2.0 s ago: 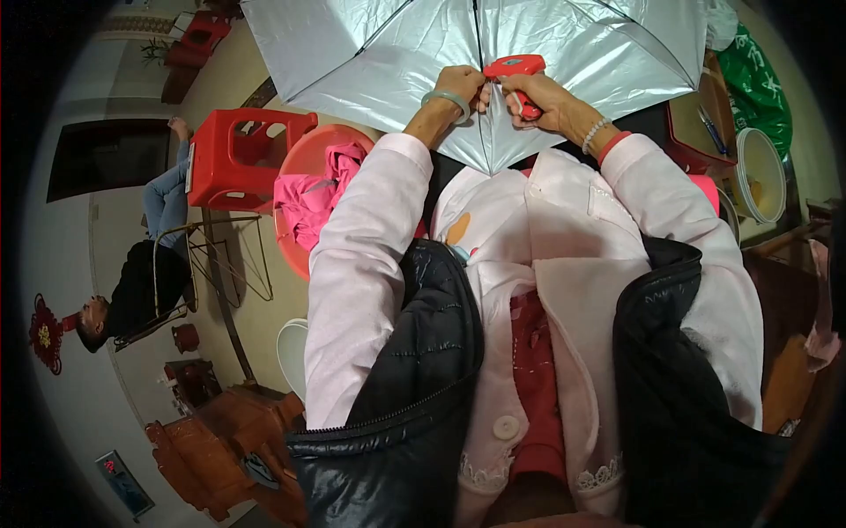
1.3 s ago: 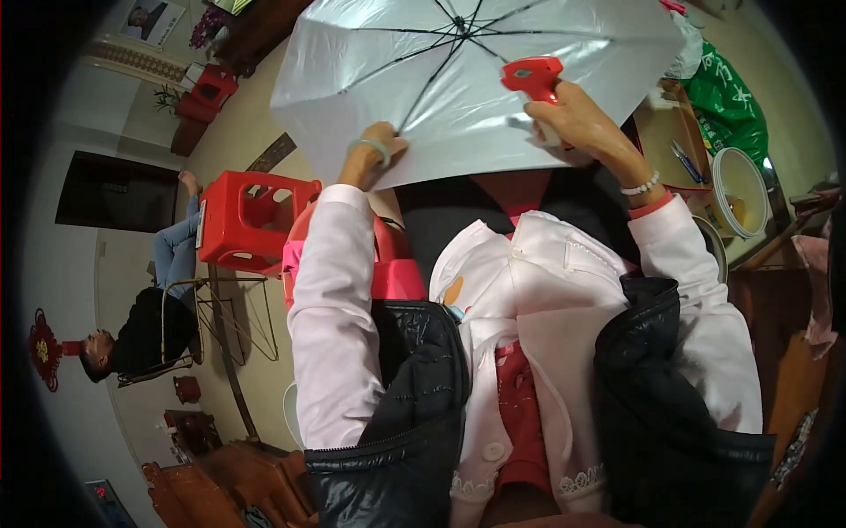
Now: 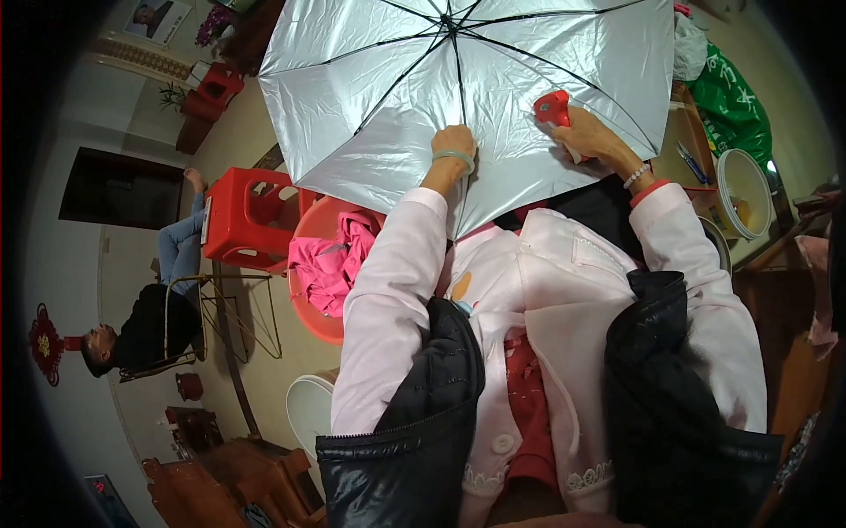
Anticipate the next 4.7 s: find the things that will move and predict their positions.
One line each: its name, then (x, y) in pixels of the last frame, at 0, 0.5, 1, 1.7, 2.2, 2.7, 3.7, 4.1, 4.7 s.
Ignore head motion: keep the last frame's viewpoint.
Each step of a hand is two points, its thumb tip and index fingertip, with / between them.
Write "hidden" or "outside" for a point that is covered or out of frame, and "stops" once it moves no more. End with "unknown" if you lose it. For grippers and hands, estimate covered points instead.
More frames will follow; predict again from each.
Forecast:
open silver umbrella: (452, 46) (456, 55) (461, 96) (475, 98) (469, 95) (471, 101) (466, 77) (460, 57) (468, 47)
red tagging gun: (555, 112) (544, 105) (501, 122) (499, 145) (506, 145) (504, 146) (502, 148) (507, 145) (556, 97)
left hand: (467, 139)/(461, 142) (450, 131)/(446, 136) (458, 144)/(467, 150) (479, 152)/(471, 153) (475, 148)/(478, 157) (470, 146)/(476, 154) (480, 158)/(483, 166) (475, 155)/(468, 160) (449, 154)/(443, 164)
right hand: (558, 132)/(564, 131) (545, 124)/(556, 123) (484, 138)/(486, 139) (486, 157)/(483, 157) (495, 145)/(489, 149) (492, 147)/(487, 155) (490, 157)/(483, 163) (490, 152)/(485, 156) (556, 121)/(560, 122)

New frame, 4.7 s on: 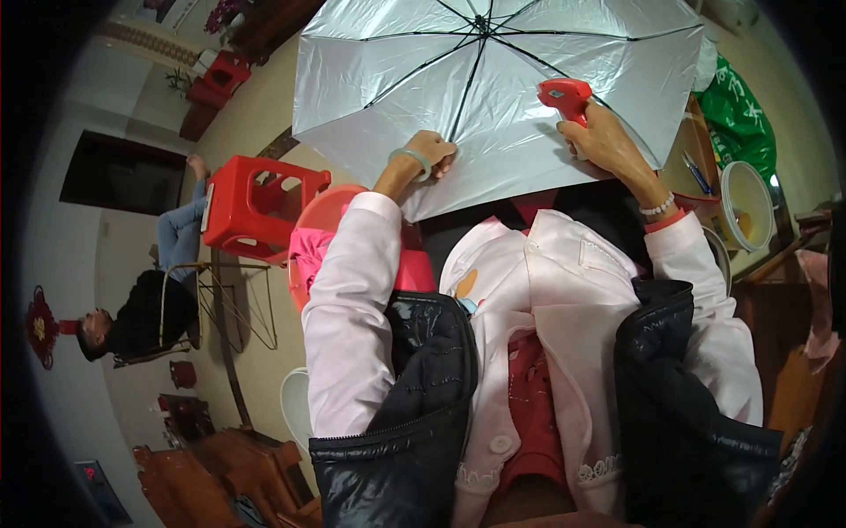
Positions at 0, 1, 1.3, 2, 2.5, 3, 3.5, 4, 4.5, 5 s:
open silver umbrella: (481, 46) (481, 50) (481, 52) (477, 53) (485, 90) (486, 105) (490, 107) (488, 109) (487, 105) (485, 89)
red tagging gun: (567, 100) (551, 121) (552, 124) (548, 129) (518, 128) (520, 150) (523, 155) (520, 155) (521, 153) (521, 141)
left hand: (456, 151)/(449, 161) (524, 134)/(510, 130) (508, 135)/(495, 132) (481, 139)/(474, 140) (474, 153)/(481, 162) (478, 153)/(485, 160) (491, 157)/(494, 167) stops
right hand: (566, 124)/(569, 126) (546, 144)/(546, 150) (548, 146)/(548, 151) (545, 151)/(548, 157) (506, 146)/(506, 148) (506, 161)/(507, 164) (512, 156)/(506, 163) (509, 158)/(505, 163) (512, 159)/(507, 162) (509, 148)/(507, 155)

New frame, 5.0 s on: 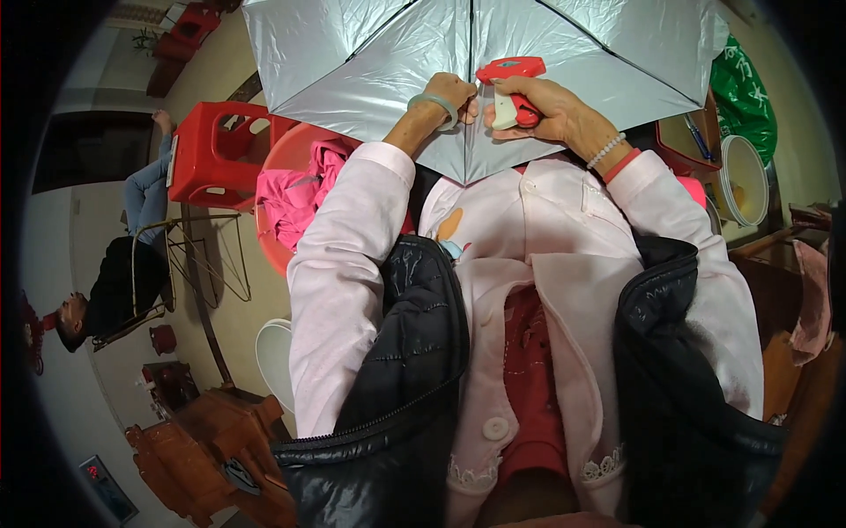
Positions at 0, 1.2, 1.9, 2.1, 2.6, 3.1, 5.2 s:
open silver umbrella: (473, 24) outside (465, 2) (465, 4) (470, 2) (478, 12) outside
red tagging gun: (512, 79) (576, 40) (569, 52) (567, 54) (572, 42) (577, 36) (489, 18)
left hand: (475, 89)/(476, 99) (506, 81)/(503, 74) (454, 70)/(447, 71) (451, 66)/(444, 68) (462, 63)/(462, 69) (481, 49)/(471, 51) (463, 27)/(461, 24)
right hand: (498, 85)/(495, 93) (558, 52)/(552, 56) (554, 64)/(550, 69) (553, 64)/(549, 70) (558, 59)/(555, 65) (565, 54)/(562, 71) (474, 22)/(472, 25)

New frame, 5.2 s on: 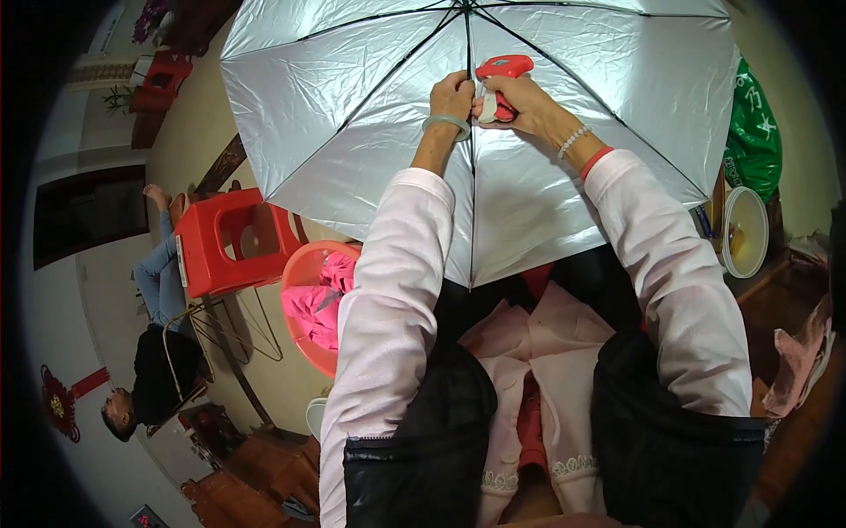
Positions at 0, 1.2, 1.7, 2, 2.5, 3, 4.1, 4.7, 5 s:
open silver umbrella: (468, 37) (471, 35) (470, 21) (462, 29) (463, 34) (462, 38) (463, 37) (452, 31) (455, 28)
red tagging gun: (502, 77) (506, 74) (509, 69) (518, 74) (514, 62) (498, 68) (500, 68) (526, 52) (507, 61)
left hand: (471, 82)/(466, 76) (474, 80)/(472, 76) (473, 83)/(477, 78) (458, 85)/(464, 87) (456, 78)/(448, 78) (467, 76)/(465, 74) (472, 78)/(473, 79) (419, 75)/(415, 75) (464, 78)/(452, 68)
right hand: (486, 84)/(483, 85) (493, 74)/(484, 77) (491, 82)/(487, 82) (508, 78)/(499, 77) (500, 73)/(497, 73) (481, 78)/(479, 77) (487, 74)/(482, 78) (512, 65)/(504, 64) (493, 73)/(489, 72)

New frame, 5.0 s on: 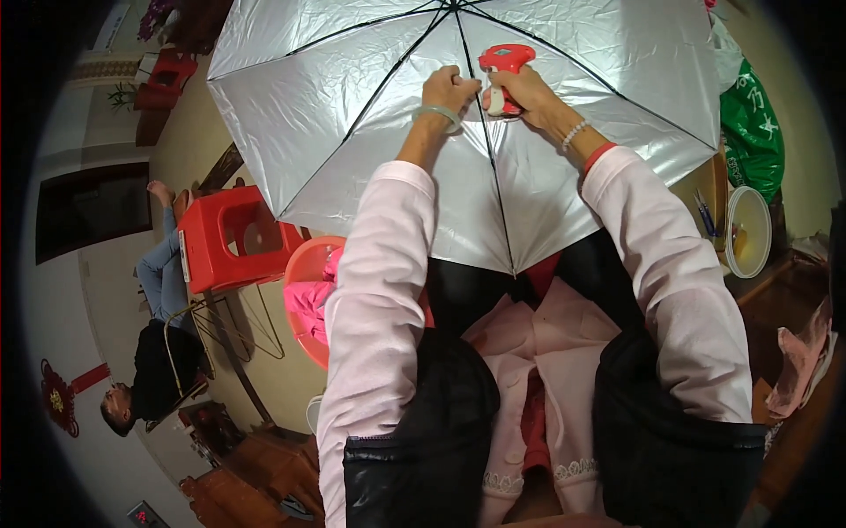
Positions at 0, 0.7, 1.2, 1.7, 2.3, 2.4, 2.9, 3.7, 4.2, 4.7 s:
open silver umbrella: (456, 33) (453, 38) (454, 36) (457, 26) (462, 32) (459, 33) (456, 35) (459, 29) (468, 13) (454, 12)
left hand: (464, 82)/(452, 73) (466, 80)/(465, 76) (470, 82)/(469, 77) (472, 83)/(472, 80) (457, 79)/(446, 79) (457, 77)/(453, 78) (451, 78)/(453, 75) (454, 76)/(454, 73) (474, 83)/(470, 78) (464, 72)/(468, 70)

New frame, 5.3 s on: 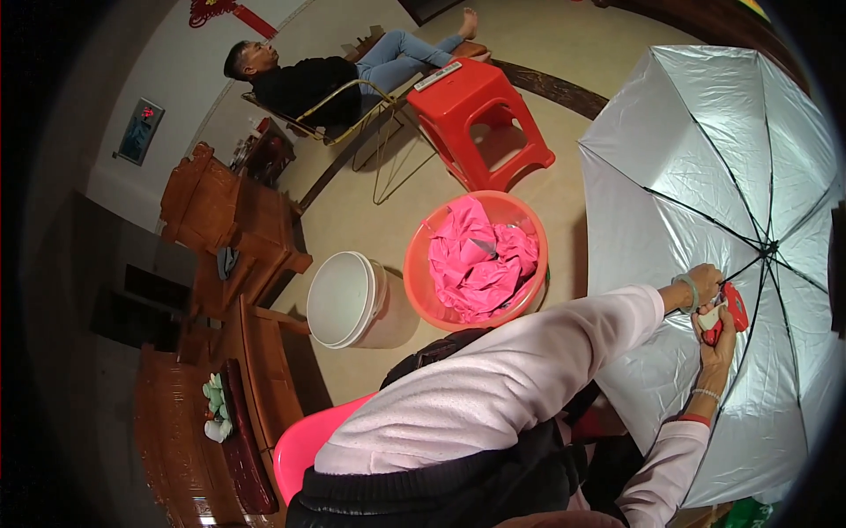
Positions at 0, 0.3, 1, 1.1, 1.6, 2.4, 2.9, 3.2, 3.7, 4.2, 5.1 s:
open silver umbrella: (756, 253) (759, 263) (746, 273) (744, 274) (738, 273) (742, 269) stops
red tagging gun: (727, 310) (728, 316) (766, 344) (758, 348) (739, 326) (727, 321) (727, 321) (727, 320) (728, 316) (728, 316) (726, 309)
left hand: (712, 285)/(714, 287) (712, 294)/(714, 296) (704, 260)/(704, 260) (708, 248)/(706, 242) (711, 289)/(710, 286) (712, 288)/(712, 280) (712, 290)/(712, 281) (712, 290)/(713, 281) (710, 291)/(712, 286) (709, 287)/(710, 284) (709, 281)/(709, 278)
right hand: (723, 305)/(714, 302) (722, 311)/(714, 308) (753, 339)/(752, 333) (745, 342)/(745, 335) (726, 320)/(726, 316) (725, 316)/(719, 307) (726, 315)/(720, 306) (726, 315)/(720, 306) (722, 312)/(717, 304) (721, 314)/(717, 308) (713, 300)/(713, 296)

